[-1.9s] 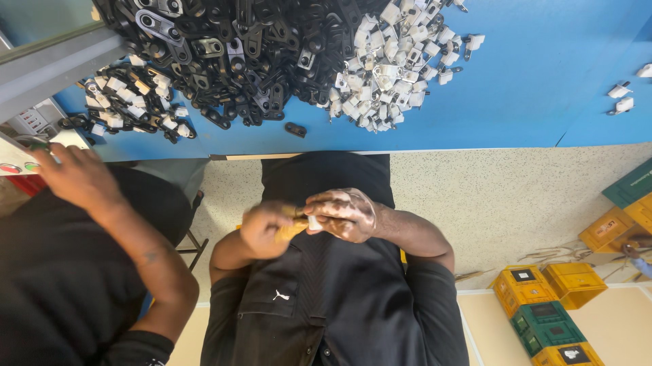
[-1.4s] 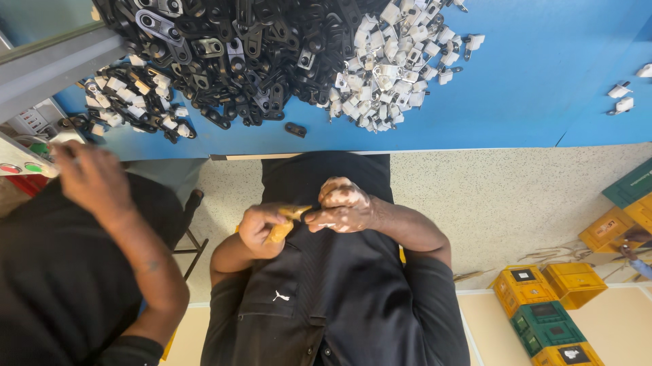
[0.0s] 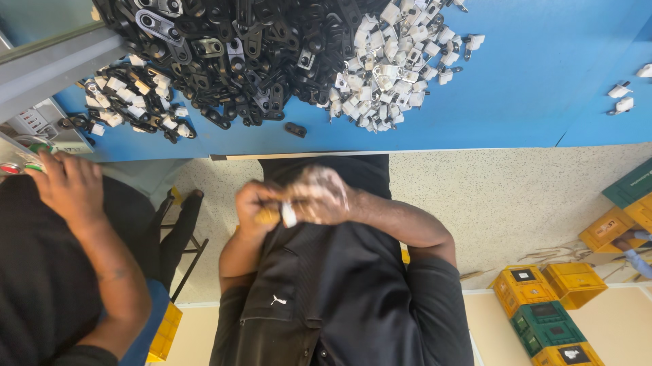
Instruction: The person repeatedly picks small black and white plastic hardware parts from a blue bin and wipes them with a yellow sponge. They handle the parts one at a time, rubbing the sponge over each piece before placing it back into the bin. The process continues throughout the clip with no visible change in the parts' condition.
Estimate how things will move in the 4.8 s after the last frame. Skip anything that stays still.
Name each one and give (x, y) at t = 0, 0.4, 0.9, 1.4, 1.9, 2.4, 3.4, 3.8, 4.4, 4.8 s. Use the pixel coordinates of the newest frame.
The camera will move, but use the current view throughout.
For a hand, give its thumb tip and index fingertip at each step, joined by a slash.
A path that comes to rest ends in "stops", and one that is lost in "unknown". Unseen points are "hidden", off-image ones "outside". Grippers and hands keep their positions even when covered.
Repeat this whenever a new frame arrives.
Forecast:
white plastic block with metal tab: (288, 215) (151, 106) hidden hidden hidden hidden hidden hidden hidden hidden
black oblong link: (295, 129) (295, 129) (292, 141) (288, 153) (292, 170) (291, 201) (294, 204) (301, 218) (296, 221) (291, 218)
white plastic block with metal tab: hidden hidden hidden (330, 174) (314, 183) (300, 195) (306, 210) (318, 226) (309, 233) (306, 238)
left hand: (278, 213)/(273, 194) (167, 139)/(150, 132) (304, 143)/(298, 136) (283, 152)/(288, 139) (281, 176)/(287, 158) (291, 190)/(297, 186) (290, 217)/(278, 203) (293, 224)/(286, 215) (297, 243)/(275, 206) (297, 239)/(286, 206)
right hand: (290, 207)/(287, 199) (332, 137)/(321, 126) (334, 112)/(328, 97) (344, 169)/(323, 163) (319, 190)/(315, 175) (317, 212)/(310, 205) (303, 222)/(307, 198) (307, 233)/(311, 214) (309, 226)/(306, 215) (308, 230)/(312, 227)

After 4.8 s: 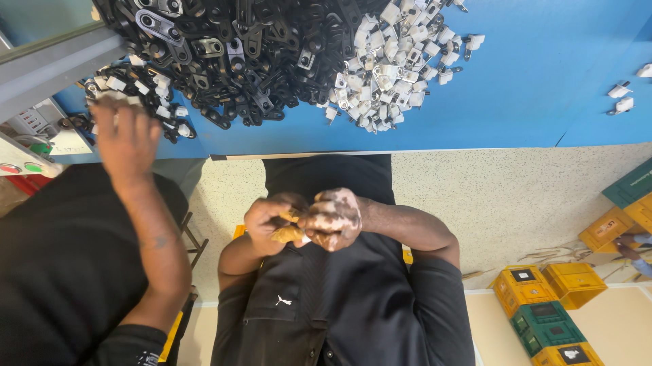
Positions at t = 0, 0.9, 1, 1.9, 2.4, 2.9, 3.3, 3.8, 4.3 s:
black oblong link: (291, 219) (282, 214) (279, 201) hidden hidden hidden hidden hidden hidden
white plastic block with metal tab: (306, 239) (292, 221) (288, 207) hidden hidden hidden hidden hidden hidden
black oblong link: hidden hidden hidden (290, 134) (292, 141) (299, 177) (302, 197) (298, 207) (299, 200)
white plastic block with metal tab: (331, 113) (331, 113) (331, 113) (329, 155) (333, 208) (329, 199) (312, 200) (309, 205) (307, 210)
left hand: (297, 239)/(286, 207) (275, 221)/(270, 212) (281, 194)/(271, 187) (290, 140)/(295, 134) (291, 143)/(289, 135) (301, 185)/(303, 166) (303, 206)/(303, 188) (300, 211)/(302, 198) (298, 210)/(292, 196)
right hand: (308, 230)/(312, 228) (288, 229)/(296, 214) (287, 218)/(285, 192) (334, 170)/(326, 155) (339, 213)/(329, 201) (329, 201)/(322, 191) (316, 205)/(321, 203) (311, 214)/(307, 211) (310, 209)/(328, 216)

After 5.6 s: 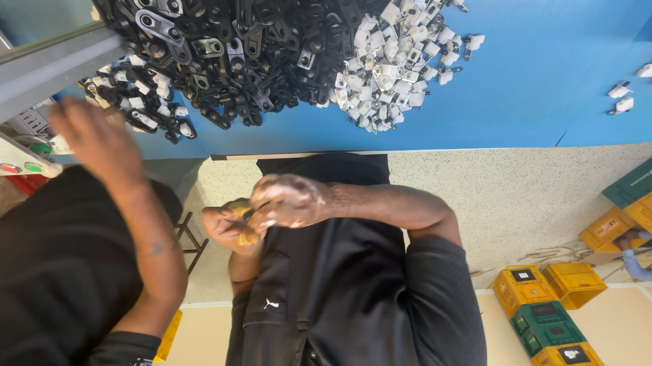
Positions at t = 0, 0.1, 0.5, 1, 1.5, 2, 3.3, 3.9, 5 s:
white plastic block with metal tab: (268, 223) (266, 225) (257, 234) (245, 247) (277, 220) (131, 104) hidden hidden hidden
black oblong link: hidden hidden hidden hidden hidden hidden (280, 182) (289, 196) (298, 192)
white plastic block with metal tab: hidden hidden hidden hidden hidden hidden (328, 176) (296, 199) (318, 193)
left hand: (112, 117)/(108, 103) (126, 148)/(124, 131) (190, 236)/(201, 216) (214, 248)/(239, 222) (266, 207)/(260, 189) (131, 140)/(113, 137) (273, 175)/(283, 165) (292, 200)/(287, 191) (283, 200)/(274, 189)
right hand: (276, 227)/(265, 219) (241, 217)/(236, 211) (231, 249)/(195, 230) (247, 242)/(232, 234) (272, 229)/(282, 212) (323, 141)/(324, 127) (328, 184)/(325, 169) (302, 198)/(299, 191) (308, 196)/(310, 189)

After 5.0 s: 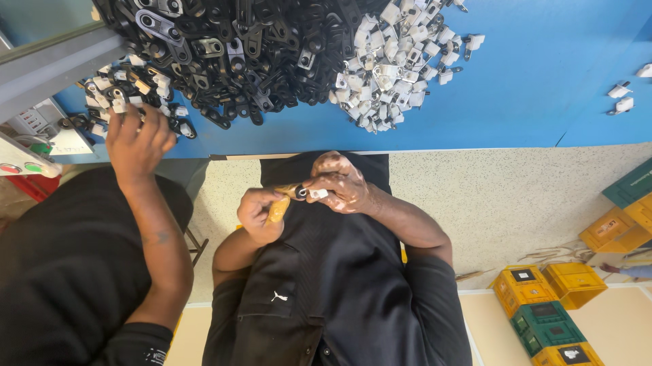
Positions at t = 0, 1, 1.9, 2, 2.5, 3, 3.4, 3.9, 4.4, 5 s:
black oblong link: (298, 192) (295, 216) (274, 193) (268, 161) hidden hidden hidden hidden hidden hidden
white plastic block with metal tab: (319, 193) (299, 233) (282, 204) (275, 171) hidden hidden hidden hidden hidden hidden
black oblong link: hidden hidden hidden hidden hidden hidden (290, 147) (292, 199) (295, 195) (307, 203)
white plastic block with metal tab: hidden hidden hidden hidden hidden (332, 153) (332, 157) (319, 176) (302, 199) (317, 206)
left hand: (284, 200)/(274, 189) (297, 230)/(283, 212) (271, 196)/(272, 171) (268, 150)/(263, 144) (253, 134)/(242, 124) (291, 146)/(290, 130) (294, 153)/(294, 136) (289, 191)/(297, 187) (296, 198)/(290, 190) (299, 216)/(293, 190)
right hand: (309, 196)/(311, 188) (298, 227)/(309, 227) (278, 210)/(267, 181) (282, 180)/(277, 157) (371, 116)/(364, 107) (334, 158)/(334, 149) (332, 163)/(333, 152) (313, 211)/(307, 204) (302, 196)/(307, 193) (312, 214)/(318, 199)

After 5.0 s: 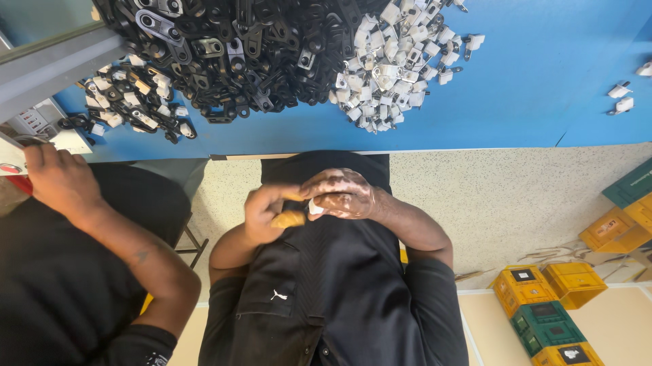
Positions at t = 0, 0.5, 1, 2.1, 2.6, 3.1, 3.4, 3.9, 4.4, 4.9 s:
black oblong link: (306, 204) (308, 204) hidden (238, 201) hidden hidden hidden hidden hidden hidden
white plastic block with metal tab: (316, 207) (330, 212) (304, 219) (252, 212) hidden hidden hidden hidden hidden hidden
black oblong link: hidden hidden hidden hidden (218, 120) (221, 133) (268, 151) (291, 170) (287, 193) hidden
left hand: (299, 217)/(292, 191) (147, 123)/(147, 109) (284, 209)/(274, 203) (282, 189)/(279, 176) (136, 137)/(122, 131) (232, 128)/(218, 124) (280, 151)/(272, 137) (293, 179)/(287, 162) (281, 190)/(292, 183) (295, 205)/(293, 190)
right hand: (311, 215)/(317, 200) (312, 219)/(317, 203) (302, 210)/(325, 214) (293, 221)/(299, 213) (295, 199)/(290, 202) (391, 92)/(373, 81) (378, 94)/(369, 89) (305, 176)/(306, 165) (309, 202)/(298, 194) (312, 210)/(298, 200)

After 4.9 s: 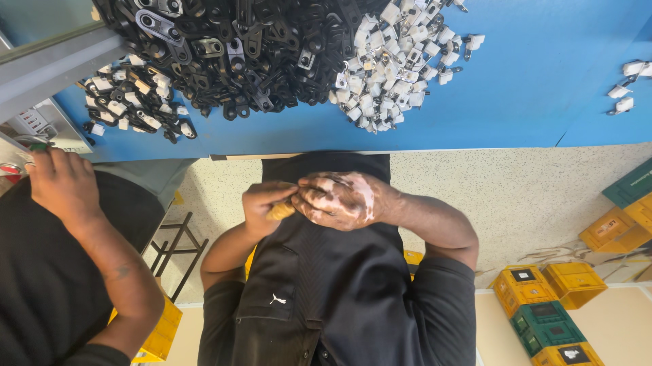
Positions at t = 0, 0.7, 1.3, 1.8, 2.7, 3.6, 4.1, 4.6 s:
black oblong link: hidden hidden (308, 213) (307, 207) (285, 212) hidden hidden hidden
white plastic block with metal tab: hidden (303, 209) (327, 227) (334, 215) (296, 220) hidden hidden hidden
black oblong link: hidden hidden hidden hidden hidden hidden (254, 144) (292, 162)
white plastic block with metal tab: hidden hidden hidden hidden hidden hidden (349, 171) (341, 207)
left hand: (296, 205)/(294, 190) (294, 215)/(281, 193) (302, 228)/(290, 204) (303, 224)/(287, 220) (284, 222)/(269, 209) (206, 129)/(191, 122) (264, 142)/(252, 146) (295, 170)/(303, 158)
right hand: (313, 209)/(299, 200) (304, 218)/(304, 200) (317, 226)/(316, 217) (310, 218)/(317, 208) (290, 217)/(310, 214) (364, 90)/(364, 68) (371, 188)/(363, 161) (343, 219)/(337, 203)

